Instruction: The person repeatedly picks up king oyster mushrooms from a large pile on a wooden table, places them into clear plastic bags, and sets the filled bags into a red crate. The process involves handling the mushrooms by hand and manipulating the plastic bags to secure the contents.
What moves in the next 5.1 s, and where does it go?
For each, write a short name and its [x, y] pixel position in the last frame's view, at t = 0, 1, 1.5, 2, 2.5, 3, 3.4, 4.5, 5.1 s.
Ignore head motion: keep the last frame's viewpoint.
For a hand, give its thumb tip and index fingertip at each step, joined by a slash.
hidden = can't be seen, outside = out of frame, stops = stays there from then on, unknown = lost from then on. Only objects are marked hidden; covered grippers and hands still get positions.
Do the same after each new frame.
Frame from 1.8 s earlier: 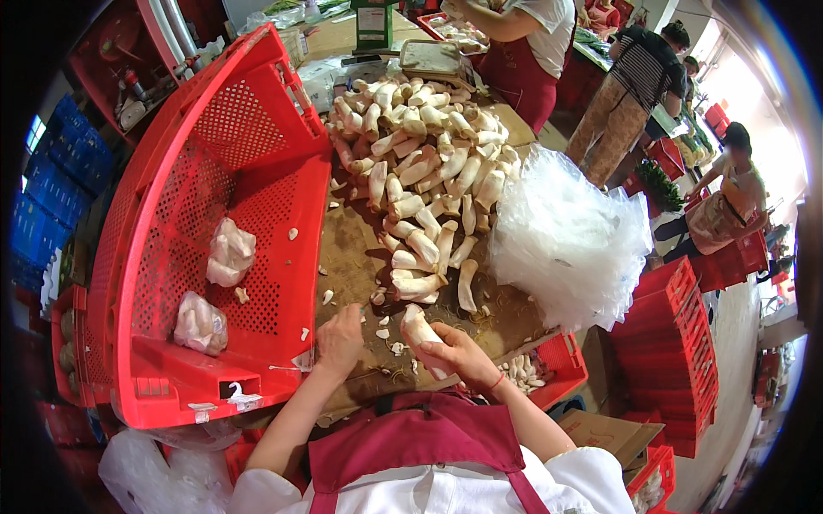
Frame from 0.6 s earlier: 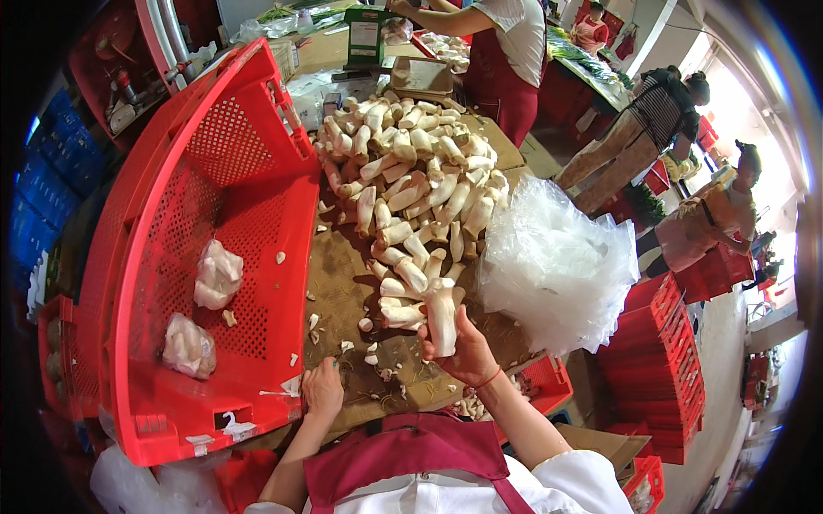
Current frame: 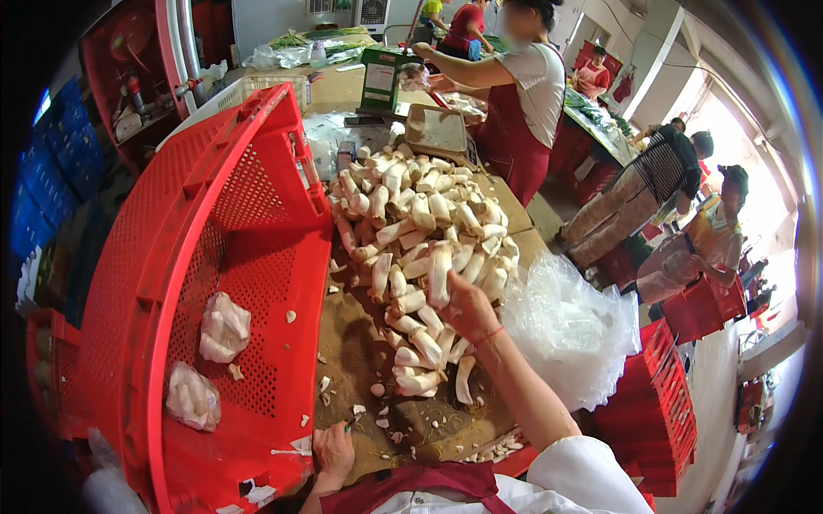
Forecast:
slender king oyster mushroom: [464, 379] [464, 379] [466, 372] [468, 342] [462, 355] [481, 353] [483, 358] [458, 349] [444, 178]
bunch of king oyster mushrooms: [417, 382] [417, 382] [425, 380] [419, 378] [399, 375] [370, 373] [378, 377] [396, 357] [415, 194]
left hand: [348, 430]/[345, 426] [351, 435]/[346, 424] [422, 392]/[413, 362] [419, 389]/[404, 363] [395, 388]/[384, 364] [376, 369]/[376, 366] [367, 361]/[389, 368] [374, 334]/[410, 341] [416, 177]/[423, 187]
right hand: [453, 271]/[436, 270] [440, 334]/[450, 316] [455, 387]/[471, 374] [452, 349]/[469, 346] [445, 362]/[442, 364] [470, 359]/[456, 358] [474, 365]/[456, 360] [447, 362]/[427, 344] [432, 182]/[428, 187]

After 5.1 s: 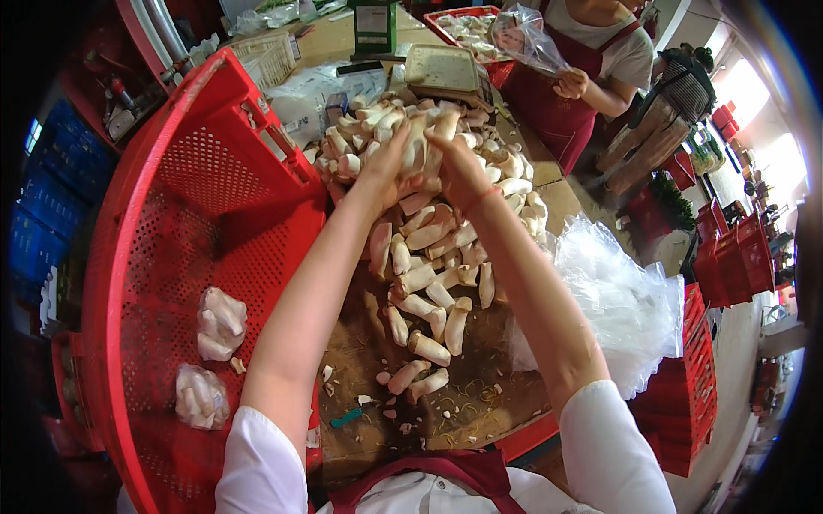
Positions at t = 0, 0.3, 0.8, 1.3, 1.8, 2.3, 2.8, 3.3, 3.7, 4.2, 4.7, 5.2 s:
clear bag of mushrooms: [220, 324] [220, 324] [220, 324] [220, 324] [220, 324] [220, 324] [220, 324] [220, 324] [220, 324] [220, 324] [227, 323] [394, 336]
bunch of king oyster mushrooms: [413, 148] [411, 131] hidden hidden hidden hidden hidden hidden hidden hidden hidden hidden
small king oyster mushroom: [408, 377] [408, 377] [408, 377] [412, 366] [403, 369] [480, 433] hidden hidden hidden hidden hidden hidden
brown-capped king oyster mushroom: [430, 383] [430, 383] [430, 383] [430, 383] [421, 395] [516, 368] [476, 340] [470, 314] [449, 125] hidden hidden hidden
short king oyster mushroom: [430, 348] [430, 348] [430, 348] [430, 348] [430, 348] [430, 348] [427, 349] [427, 298] [406, 127] hidden hidden hidden
left hand: [412, 126]/[424, 136] [421, 134]/[411, 133] [409, 324]/[391, 321] [413, 371]/[397, 363] [397, 353]/[403, 362] [475, 417]/[473, 411] [419, 356]/[420, 336] [439, 303]/[432, 288] [430, 136]/[415, 129] [341, 212]/[328, 193] [245, 310]/[201, 307] [380, 335]/[387, 301]
right hand: [431, 132]/[431, 136] [433, 126]/[445, 122] [415, 304]/[416, 286] [519, 412]/[517, 403] [438, 402]/[426, 386] [500, 376]/[510, 363] [458, 342]/[470, 323] [449, 317]/[461, 297] [443, 138]/[460, 129] [435, 145]/[455, 129] [393, 207]/[390, 188] [435, 357]/[447, 302]

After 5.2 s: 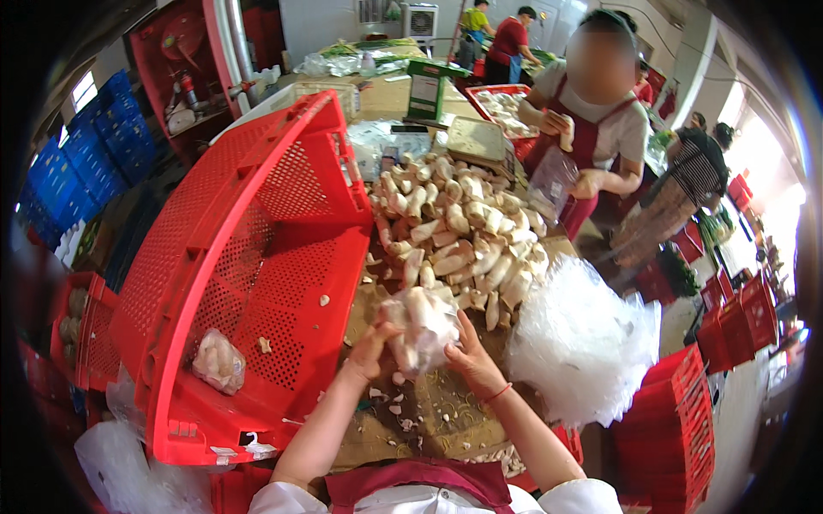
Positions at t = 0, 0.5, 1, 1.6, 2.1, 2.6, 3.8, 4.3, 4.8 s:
clear bag of mushrooms: [419, 329] [458, 378] [454, 377] [459, 379] [454, 382] [446, 395] [445, 388] [449, 396] [446, 417]
small teal-handled knife: [364, 406] [364, 406] [364, 406] [404, 394] [389, 396] [424, 385] [449, 391] hidden hidden
left hand: [409, 326]/[416, 307] [425, 378]/[428, 372] [351, 412]/[346, 402] [394, 407]/[400, 402] [393, 390]/[405, 399] [423, 390]/[422, 394] [448, 395]/[439, 399] [415, 406]/[416, 388] [440, 405]/[430, 404]
right hand: [449, 349]/[464, 315] [461, 398]/[485, 363] [452, 396]/[457, 371] [462, 398]/[458, 384] [449, 399]/[445, 392] [467, 377]/[462, 384] [469, 377]/[464, 385] [463, 388]/[470, 393] [489, 396]/[483, 398]

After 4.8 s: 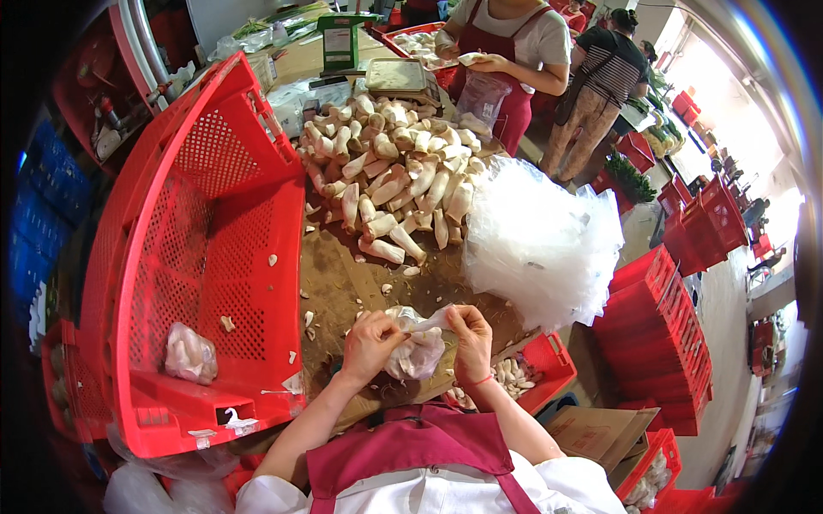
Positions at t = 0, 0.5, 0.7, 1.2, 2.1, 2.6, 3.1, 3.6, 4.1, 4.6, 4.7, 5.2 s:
clear bag of mushrooms: [413, 344] [404, 339] [401, 343] [398, 328] [393, 316] [402, 293] [398, 272] [401, 212] [568, 178] hidden hidden hidden
left hand: [404, 335]/[394, 336] [401, 334]/[394, 327] [403, 349]/[394, 339] [362, 331]/[354, 322] [368, 358]/[353, 340] [379, 313]/[375, 324] [354, 217]/[348, 243] [323, 173]/[340, 195] [394, 354]/[386, 347] [459, 369]/[451, 361] [463, 361]/[459, 348] [381, 303]/[373, 287]
right hand: [450, 312]/[445, 316] [408, 342]/[413, 329] [411, 341]/[416, 332] [433, 322]/[437, 318] [427, 371]/[435, 362] [429, 323]/[440, 330] [447, 230]/[455, 251] [421, 175]/[440, 152] [630, 207]/[629, 177] [539, 239]/[542, 222] [540, 235]/[545, 220] [428, 286]/[426, 266]

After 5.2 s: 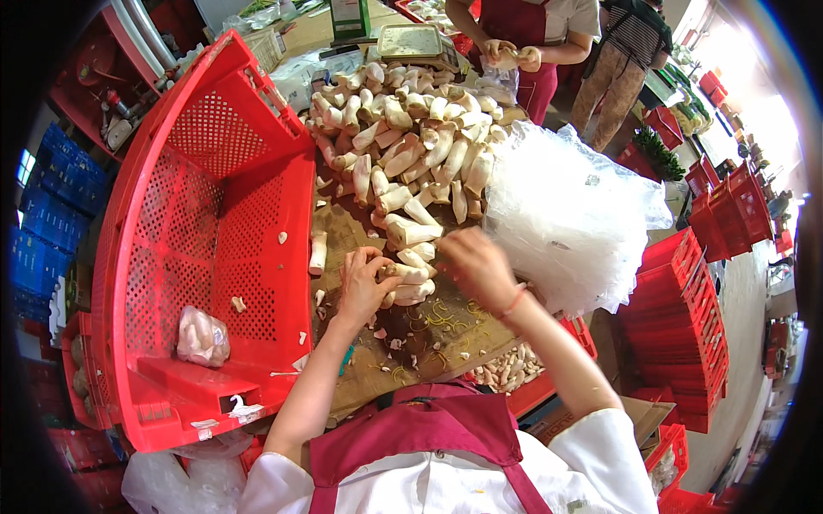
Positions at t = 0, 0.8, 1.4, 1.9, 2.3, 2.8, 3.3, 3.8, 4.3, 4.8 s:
small teal-handled knife: [347, 357] [347, 357] [347, 353] [347, 349] [347, 346] [365, 322] [421, 313] [416, 310] [348, 339] [348, 339]
large king oyster mushroom: [404, 272] [386, 271] [428, 302] [432, 305] [442, 312] [435, 317] [429, 337] [429, 332] [441, 305] [431, 331]
left hand: [397, 281]/[388, 265] [380, 284]/[372, 264] [403, 315]/[412, 273] [426, 307]/[419, 279] [353, 347]/[342, 338] [367, 334]/[361, 331] [406, 322]/[410, 309] [392, 320]/[398, 308] [412, 338]/[401, 328] [406, 339]/[398, 320]
right hand: [446, 265]/[444, 244] [531, 347]/[538, 332] [433, 321]/[438, 289] [425, 322]/[429, 302] [455, 301]/[441, 302] [430, 314]/[434, 298] [422, 322]/[424, 326] [437, 316]/[425, 319] [445, 305]/[445, 291] [428, 352]/[425, 320]

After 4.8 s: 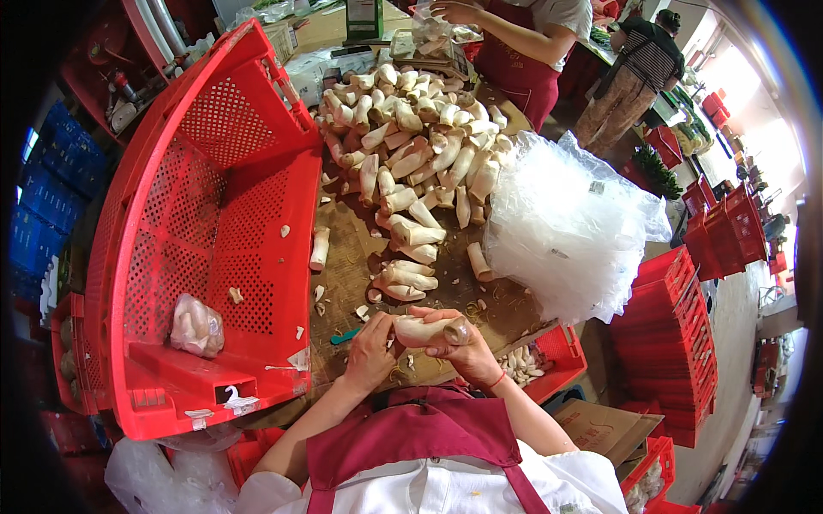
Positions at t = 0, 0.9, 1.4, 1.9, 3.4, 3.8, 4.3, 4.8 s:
large king oyster mushroom: [431, 332] [460, 263] [454, 255] [448, 240] hidden hidden hidden hidden
straight king oyster mushroom: [319, 249] [319, 234] [364, 305] [385, 245] hidden hidden hidden hidden
stubby king oyster mushroom: [478, 262] [473, 257] [459, 242] [446, 223] hidden hidden hidden hidden
cluster of king oyster mushrooms: [405, 280] [405, 280] [405, 280] [416, 252] [407, 92] [401, 100] hidden hidden
left hand: [404, 338]/[397, 320] [330, 248]/[318, 238] [361, 306]/[367, 302] [410, 259]/[383, 247] [399, 86]/[379, 74] [288, 184]/[283, 175] [213, 305]/[186, 303] [216, 281]/[202, 287]
right hand: [427, 351]/[426, 320] [460, 276]/[470, 266] [445, 265]/[455, 246] [432, 231]/[433, 226] [417, 79]/[428, 81] [440, 95]/[446, 85] [467, 84]/[467, 80] [440, 33]/[434, 26]

